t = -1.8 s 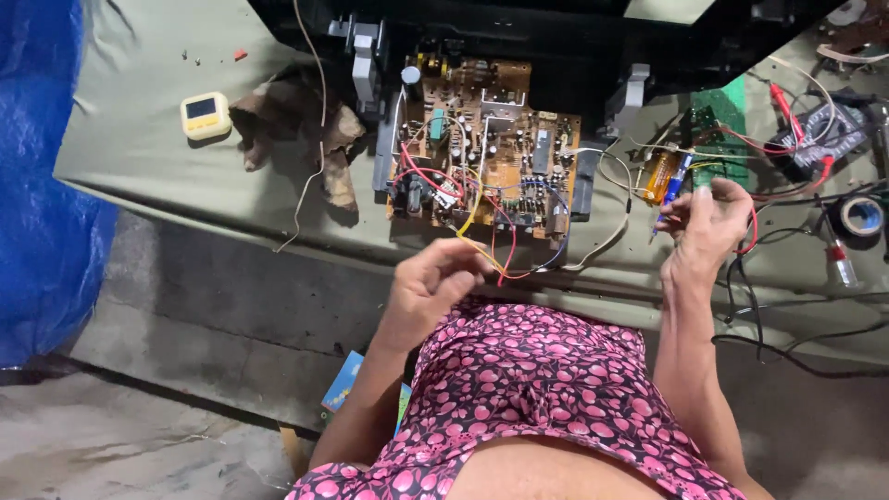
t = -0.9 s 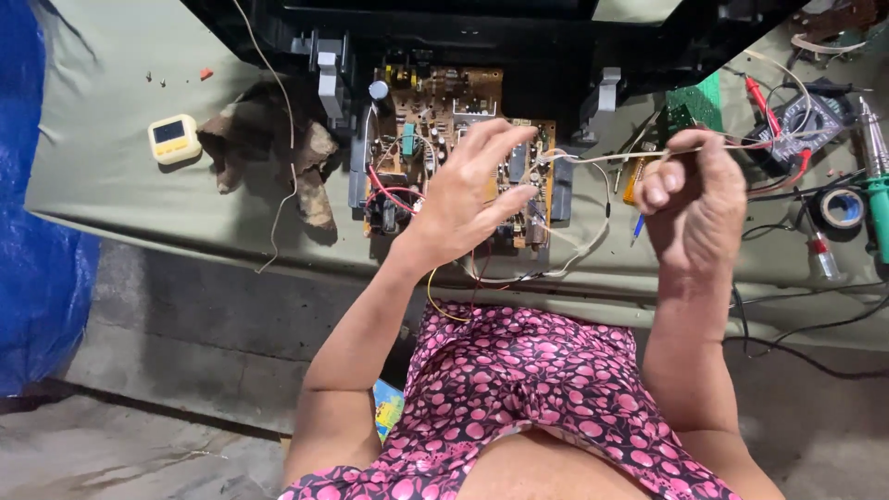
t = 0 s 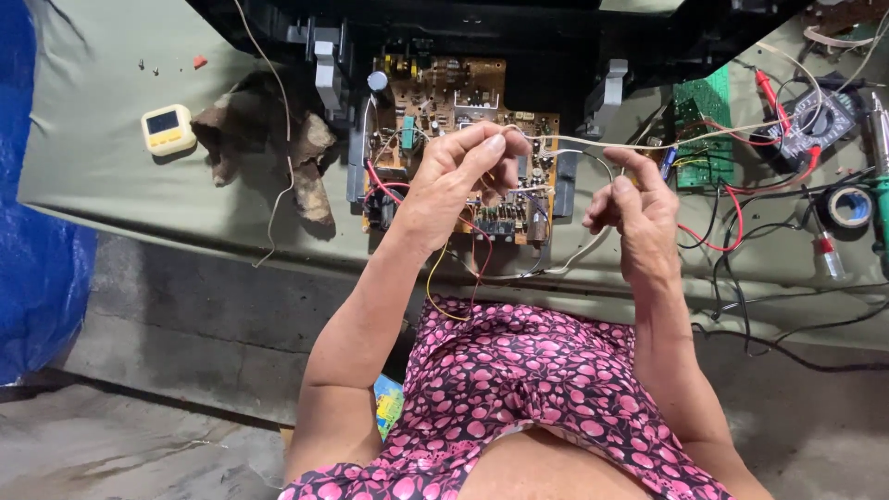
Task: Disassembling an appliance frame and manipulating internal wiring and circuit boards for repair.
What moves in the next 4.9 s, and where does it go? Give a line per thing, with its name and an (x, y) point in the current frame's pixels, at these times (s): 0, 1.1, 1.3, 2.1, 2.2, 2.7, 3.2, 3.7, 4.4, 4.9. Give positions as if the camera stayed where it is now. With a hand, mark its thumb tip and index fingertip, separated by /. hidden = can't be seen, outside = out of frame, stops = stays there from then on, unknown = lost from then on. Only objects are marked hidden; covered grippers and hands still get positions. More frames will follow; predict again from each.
long beige wire: (667, 144) (686, 138) (683, 140) (657, 126) (655, 123) (643, 112) (650, 105) (646, 103) (655, 99) (658, 89)
left hand: (501, 141)/(526, 149) (550, 166)/(565, 129) (546, 157)/(555, 128) (544, 145)/(545, 141) (544, 149)/(546, 143) (532, 156)/(541, 159) (519, 150)/(529, 151) (499, 143)/(512, 143) (508, 125)/(512, 132) (498, 122)/(501, 130)
right hand: (618, 177)/(605, 152) (574, 173)/(563, 175) (605, 158)/(598, 153) (564, 150)/(564, 141) (564, 150)/(563, 141) (564, 149)/(567, 142) (570, 148)/(570, 144) (559, 148)/(556, 146) (579, 151)/(572, 142) (592, 147)/(583, 139)

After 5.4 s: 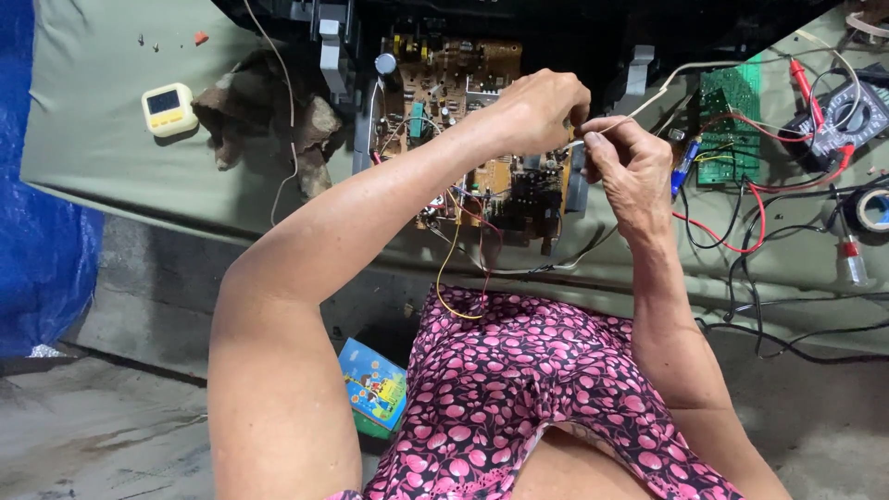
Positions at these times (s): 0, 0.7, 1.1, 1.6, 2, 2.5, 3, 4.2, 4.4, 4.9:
long beige wire: (681, 69) (686, 94) (688, 96) (685, 108) (685, 101) (684, 102) (682, 90) (668, 99) (663, 104) (663, 106)
blue tester screwdriver: (683, 167) (683, 167) (683, 167) (678, 176) (675, 166) (681, 187) (649, 187) (605, 182) (593, 178) (581, 173)
left hand: (553, 130)/(571, 126) (550, 130)/(569, 134) (552, 123)/(562, 132) (550, 127)/(560, 135) (547, 118)/(561, 123) (542, 128)/(558, 133) (553, 132)/(558, 138) (548, 148)/(546, 149) (545, 146)/(542, 150) (528, 126)/(529, 128)
right hand: (588, 138)/(581, 131) (599, 131)/(587, 125) (633, 174)/(630, 164) (677, 174)/(686, 176) (669, 182)/(679, 184) (660, 196)/(692, 175) (633, 194)/(647, 171) (595, 178)/(594, 173) (584, 174)/(583, 168) (573, 178)/(574, 169)

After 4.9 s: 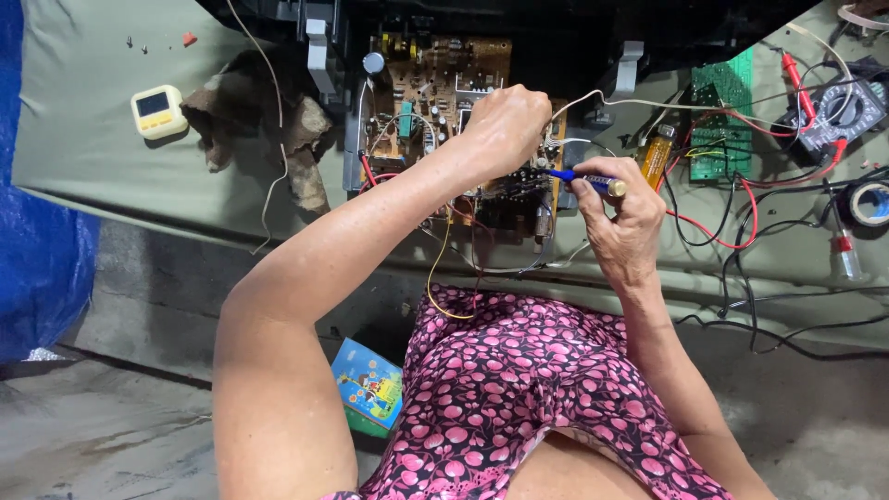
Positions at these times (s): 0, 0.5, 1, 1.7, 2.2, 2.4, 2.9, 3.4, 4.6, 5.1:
long beige wire: (664, 106) (662, 102) (665, 109) (663, 109) (662, 111) (665, 114) (667, 110) (671, 119) (702, 119) (697, 116)
blue tester screwdriver: (586, 181) (585, 179) (588, 180) (591, 181) (583, 186) (584, 186) (604, 185) (605, 188) (594, 190) (589, 192)
left hand: (527, 126)/(528, 129) (528, 143)/(524, 141) (532, 142)/(532, 140) (528, 141)/(527, 136) (535, 150)/(532, 144) (530, 137)/(523, 141) (537, 133)/(533, 135) (540, 127)/(533, 133) (541, 139)/(544, 148) (551, 140)/(553, 149)
right hand: (575, 181)/(575, 171) (576, 177)/(576, 169) (582, 174)/(579, 169) (589, 175)/(585, 171) (579, 179)/(576, 174) (574, 187)/(577, 176) (593, 185)/(600, 173) (594, 189)/(601, 175) (582, 184)/(581, 172) (579, 189)/(578, 179)

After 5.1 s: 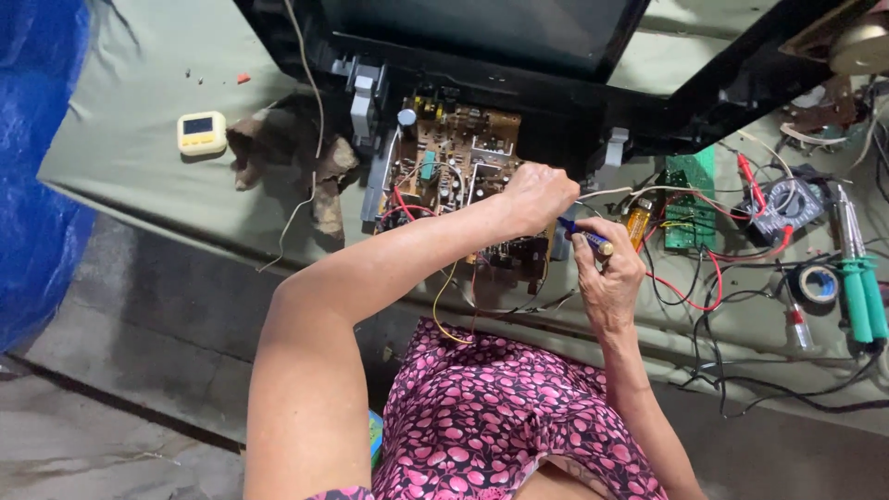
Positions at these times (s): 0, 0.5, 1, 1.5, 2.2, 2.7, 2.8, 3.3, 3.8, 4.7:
long beige wire: (674, 189) (668, 188) (673, 188) (658, 184) (663, 189) (654, 182) stops
left hand: (553, 195)/(554, 203) (546, 203)/(551, 206) (546, 209)/(549, 201) (549, 181)/(553, 191) (546, 189)/(551, 195) (538, 179)/(540, 184) (537, 178)/(541, 184) (540, 176)/(541, 181) (537, 178)/(536, 182) (530, 165)/(532, 168)
right hand: (576, 232)/(576, 224) (571, 237)/(572, 227) (578, 235)/(579, 225) (581, 233)/(582, 221) (577, 235)/(578, 225) (593, 230)/(592, 221) (592, 229)/(592, 221) (591, 228)/(591, 221) (579, 226)/(577, 218) (591, 235)/(595, 223)

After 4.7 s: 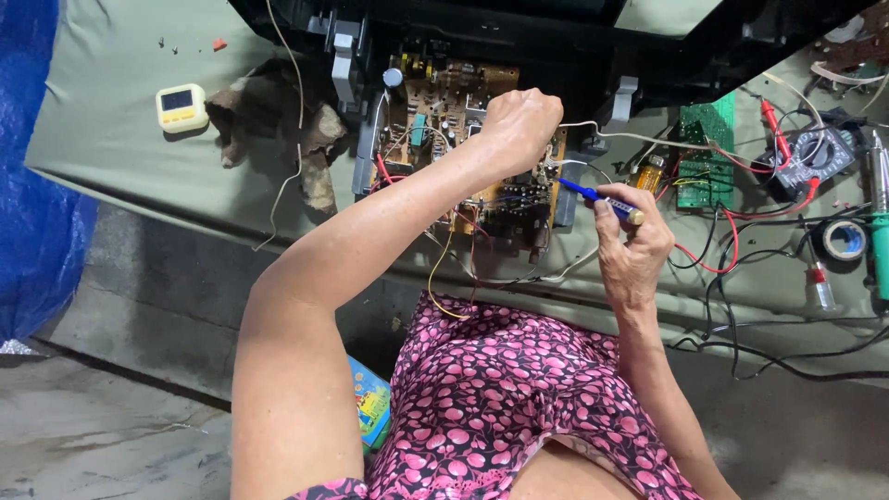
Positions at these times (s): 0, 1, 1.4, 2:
long beige wire: (660, 142) (695, 145) (685, 187) (662, 194)
blue tester screwdriver: (603, 200) (639, 153) (611, 144) (575, 155)
left hand: (529, 129)/(531, 132) (562, 116)/(569, 121) (573, 99)/(575, 107) (551, 109)/(554, 118)
right hand: (597, 204)/(601, 191) (619, 146)/(620, 115) (582, 139)/(594, 114) (556, 161)/(561, 141)

